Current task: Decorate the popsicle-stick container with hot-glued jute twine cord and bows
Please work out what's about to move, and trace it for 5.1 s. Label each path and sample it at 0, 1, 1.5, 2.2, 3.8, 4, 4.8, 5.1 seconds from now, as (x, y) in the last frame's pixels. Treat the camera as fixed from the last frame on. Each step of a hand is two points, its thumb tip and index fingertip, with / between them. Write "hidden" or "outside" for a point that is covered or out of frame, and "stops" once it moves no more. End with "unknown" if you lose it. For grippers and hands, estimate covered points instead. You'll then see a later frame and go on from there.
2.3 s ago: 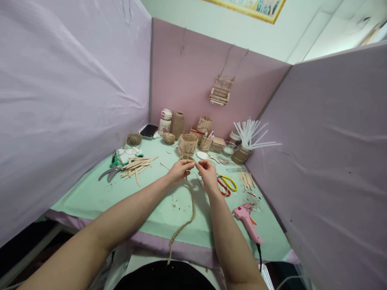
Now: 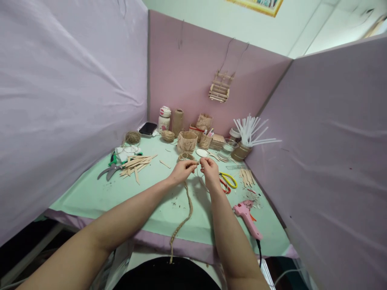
braided jute twine cord: (191, 211) (182, 205) (178, 149) (190, 135) (190, 138) (191, 138) (189, 134) (192, 136)
left hand: (197, 166)/(199, 167) (199, 164)/(197, 169) (175, 151)/(171, 154) (161, 130)/(158, 130) (170, 131)/(171, 131) (170, 133)/(172, 133) (176, 138)/(178, 139) (179, 140)/(181, 140)
right hand: (202, 158)/(200, 161) (211, 153)/(210, 156) (229, 144)/(228, 147) (226, 138)/(228, 141) (222, 144)/(220, 144) (220, 146)/(218, 147) (198, 148)/(200, 149) (188, 143)/(190, 146)

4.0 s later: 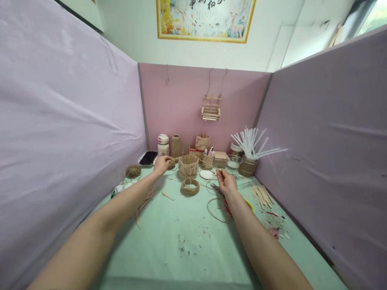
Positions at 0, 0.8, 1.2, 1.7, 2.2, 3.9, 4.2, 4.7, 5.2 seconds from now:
braided jute twine cord: (192, 162) (189, 159) (193, 160) (191, 165) (191, 166) (188, 158) (189, 154) (177, 211) (170, 199)
left hand: (170, 160)/(173, 160) (177, 165)/(179, 165) (180, 166)/(182, 166) (179, 168)/(183, 166) (179, 169)/(183, 167) (175, 154)/(177, 156) (178, 135)/(179, 135) (194, 168)/(195, 169) (195, 199)/(199, 194)
right hand: (224, 166)/(222, 167) (201, 172)/(203, 173) (189, 169)/(192, 171) (182, 167)/(185, 168) (181, 170)/(182, 167) (198, 159)/(197, 159) (202, 159)/(203, 161) (204, 188)/(206, 188) (199, 200)/(200, 202)

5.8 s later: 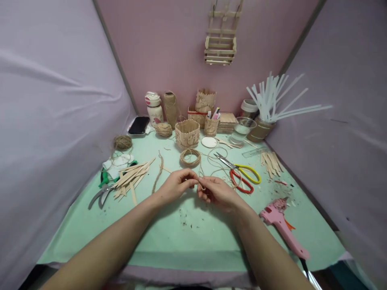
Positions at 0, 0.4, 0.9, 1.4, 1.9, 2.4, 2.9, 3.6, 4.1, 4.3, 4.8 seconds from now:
braided jute twine cord: (155, 186) (156, 193) (154, 191) (154, 190) (174, 182) (184, 183) (211, 166) (220, 191) (203, 193) (189, 155) (174, 153)
left hand: (197, 181)/(198, 181) (199, 184)/(199, 189) (196, 187)/(196, 192) (188, 182)/(189, 184) (182, 159)/(181, 164) (158, 146)/(157, 145) (158, 152)/(157, 150) (183, 186)/(181, 195) (208, 157)/(206, 157) (166, 130)/(167, 131) unknown
right hand: (198, 176)/(199, 188) (196, 176)/(198, 182) (213, 165)/(214, 177) (205, 171)/(205, 184) (182, 179)/(186, 171) (206, 198)/(195, 203) (246, 172)/(242, 173) (241, 144)/(234, 148) (205, 170)/(207, 179) (205, 177)/(202, 176) (214, 173)/(213, 185)

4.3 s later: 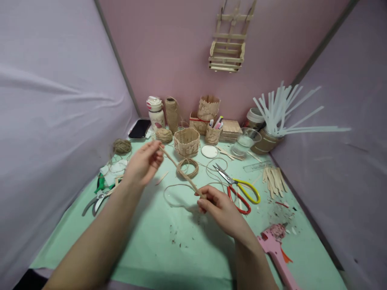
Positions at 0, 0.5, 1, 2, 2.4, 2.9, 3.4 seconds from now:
braided jute twine cord: (183, 173) (168, 170) (177, 176) (179, 178) (179, 185) (181, 195) (192, 164)
right hand: (198, 199)/(195, 197) (207, 196)/(206, 208) (228, 199)/(230, 220) (233, 194)/(234, 213) (228, 193)/(224, 206) (221, 195)/(216, 209) (250, 184)/(244, 197)

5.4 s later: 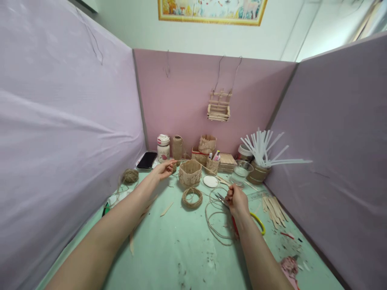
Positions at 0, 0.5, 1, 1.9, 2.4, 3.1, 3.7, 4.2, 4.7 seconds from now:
braided jute twine cord: (200, 164) (196, 163) (197, 172) (196, 173) (197, 173) stops
left hand: (174, 163)/(174, 159) (176, 169)/(177, 169) (181, 174)/(181, 174) (186, 172)/(180, 177) unknown
right hand: (231, 181)/(231, 187) (216, 187)/(215, 194) (189, 185)/(186, 192) (181, 179)/(178, 182) (180, 174)/(177, 179) (178, 174)/(174, 178) (178, 177)/(174, 181) stops

